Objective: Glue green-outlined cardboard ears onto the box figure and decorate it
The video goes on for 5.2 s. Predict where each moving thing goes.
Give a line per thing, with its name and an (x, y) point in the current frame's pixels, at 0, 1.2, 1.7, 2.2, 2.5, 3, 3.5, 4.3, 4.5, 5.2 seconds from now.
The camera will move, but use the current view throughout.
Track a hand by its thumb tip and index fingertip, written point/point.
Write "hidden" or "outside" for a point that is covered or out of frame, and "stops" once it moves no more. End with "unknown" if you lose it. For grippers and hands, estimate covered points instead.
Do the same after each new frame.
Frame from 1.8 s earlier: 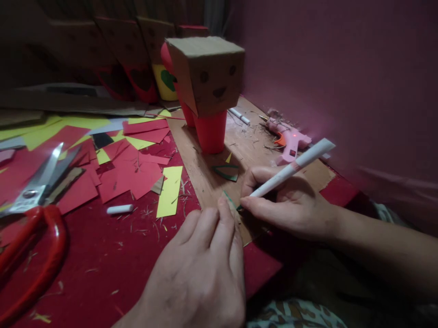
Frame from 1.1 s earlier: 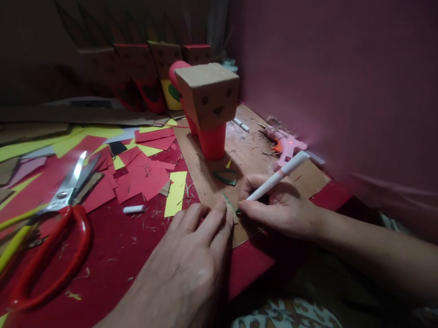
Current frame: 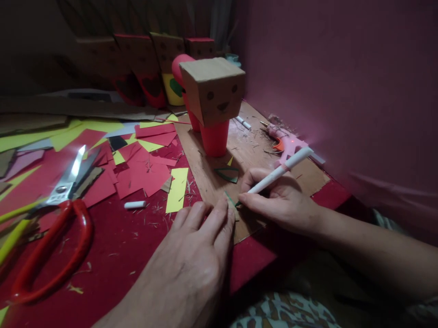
white marker with green tip: (276, 174) (271, 174) (315, 188) (329, 143) (397, 164) hidden (434, 248) (371, 240) (370, 240) (376, 237)
left hand: (224, 242)/(233, 210) (225, 243)/(237, 211) (222, 240)/(236, 212) (216, 239)/(225, 206) (247, 231)/(270, 199) outside/(365, 284) (340, 313)/(330, 290) (321, 308)/(300, 313) (322, 301)/(318, 307) (316, 306)/(328, 296)
right hand: (239, 196)/(248, 204) (234, 193)/(242, 200) (255, 169)/(246, 171) (292, 143)/(288, 131) (338, 155)/(345, 136) outside/(423, 208) (348, 211)/(331, 204) (305, 212)/(307, 206) (303, 211)/(304, 205) (292, 213)/(291, 216)

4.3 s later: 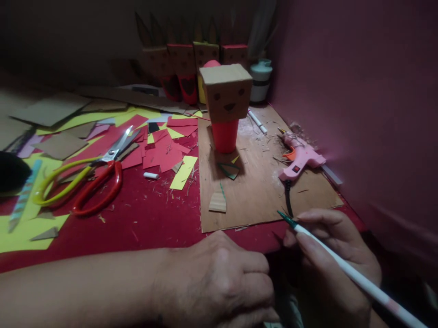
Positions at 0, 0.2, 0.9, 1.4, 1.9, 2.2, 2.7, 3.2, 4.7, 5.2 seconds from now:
white marker with green tip: (356, 277) (356, 277) (345, 265) (281, 206) (271, 218) (270, 219) (271, 216) (282, 235) stops
left hand: (273, 317)/(254, 314) (273, 310)/(270, 315) (256, 302)/(275, 303) (193, 215)/(218, 204) (191, 214)/(215, 210) (193, 213)/(213, 211) (194, 213)/(215, 212) (195, 221)/(222, 203) (193, 218)/(222, 206) (196, 216)/(221, 204)
right hand: (291, 225)/(297, 220) (289, 223)/(295, 219) (269, 217)/(267, 220) (234, 192)/(238, 195) (231, 198)/(228, 201) (231, 198)/(228, 201) (231, 197)/(229, 197) (236, 208)/(235, 215) (237, 210)/(236, 222) (237, 208)/(236, 219)

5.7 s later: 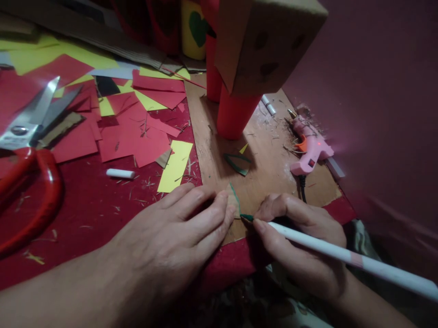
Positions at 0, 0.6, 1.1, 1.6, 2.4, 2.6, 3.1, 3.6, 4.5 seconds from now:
white marker with green tip: (338, 254) (336, 258) (336, 258) (334, 254) (328, 248) (332, 249) (329, 246) (329, 250) (323, 244)
left hand: (208, 231)/(235, 210) (206, 233)/(234, 211) (210, 233)/(234, 211) (207, 236)/(232, 213) (210, 237)/(234, 213) (206, 234)/(232, 213) (204, 239)/(232, 214) (212, 242)/(233, 215) (209, 239)/(232, 212)
right hand: (260, 216)/(266, 235) (261, 219)/(266, 240) (259, 217)/(262, 237) (256, 216)/(260, 234) (254, 212)/(256, 224) (255, 212)/(258, 225) (253, 211)/(257, 221) (252, 213)/(257, 225) (251, 212)/(252, 221)

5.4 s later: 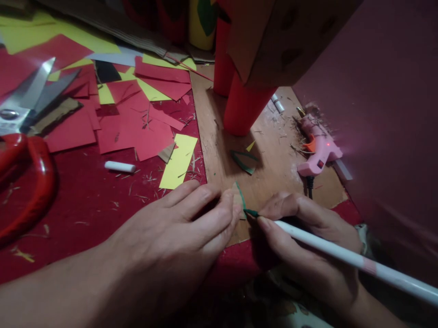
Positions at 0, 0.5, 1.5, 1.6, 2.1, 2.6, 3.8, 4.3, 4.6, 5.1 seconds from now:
white marker with green tip: (349, 257) (348, 261) (356, 265) stops
left hand: (211, 245)/(238, 217) (212, 241)/(238, 216) (212, 239)/(237, 216) (212, 239)/(237, 215) (216, 246)/(237, 218) (212, 245)/(237, 218) (216, 244)/(237, 219) (221, 253)/(238, 214) (220, 250)/(238, 215) (217, 246)/(236, 217)
right hand: (262, 217)/(267, 231) (262, 219)/(267, 235) (265, 222)/(273, 240) (265, 222)/(272, 242) (263, 222)/(271, 243) (267, 220)/(273, 241) (266, 221)/(270, 239) (264, 219)/(269, 234) stops

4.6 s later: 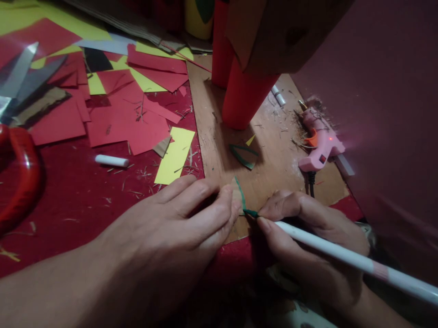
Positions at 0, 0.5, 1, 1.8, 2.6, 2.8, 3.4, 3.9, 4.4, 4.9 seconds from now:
right hand: (264, 213)/(269, 230) (263, 216)/(269, 231) (264, 217)/(270, 235) (263, 214)/(268, 230) (264, 220)/(272, 240) (264, 219)/(271, 235) (262, 217)/(268, 231) (264, 216)/(270, 234) (262, 213)/(268, 228) (261, 211)/(264, 217)

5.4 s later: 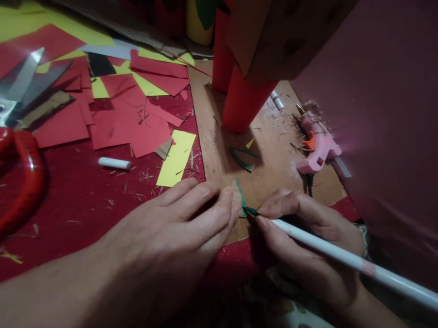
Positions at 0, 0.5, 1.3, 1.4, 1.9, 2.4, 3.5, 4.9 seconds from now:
white marker with green tip: (349, 259) (340, 251) (336, 247) (335, 245) (348, 239) (345, 235) (334, 228) (332, 225)
left hand: (215, 244)/(236, 213) (211, 241)/(237, 213) (208, 242)/(235, 211) (208, 241)/(235, 211) (206, 241)/(235, 212) (205, 233)/(237, 210) (201, 225)/(238, 209) (202, 230)/(237, 210)
right hand: (262, 214)/(267, 227) (258, 211)/(261, 216) (254, 209)/(258, 213) (253, 207)/(257, 212) (256, 206)/(263, 209) (258, 207)/(263, 217) (255, 203)/(260, 210) (252, 198)/(255, 205)

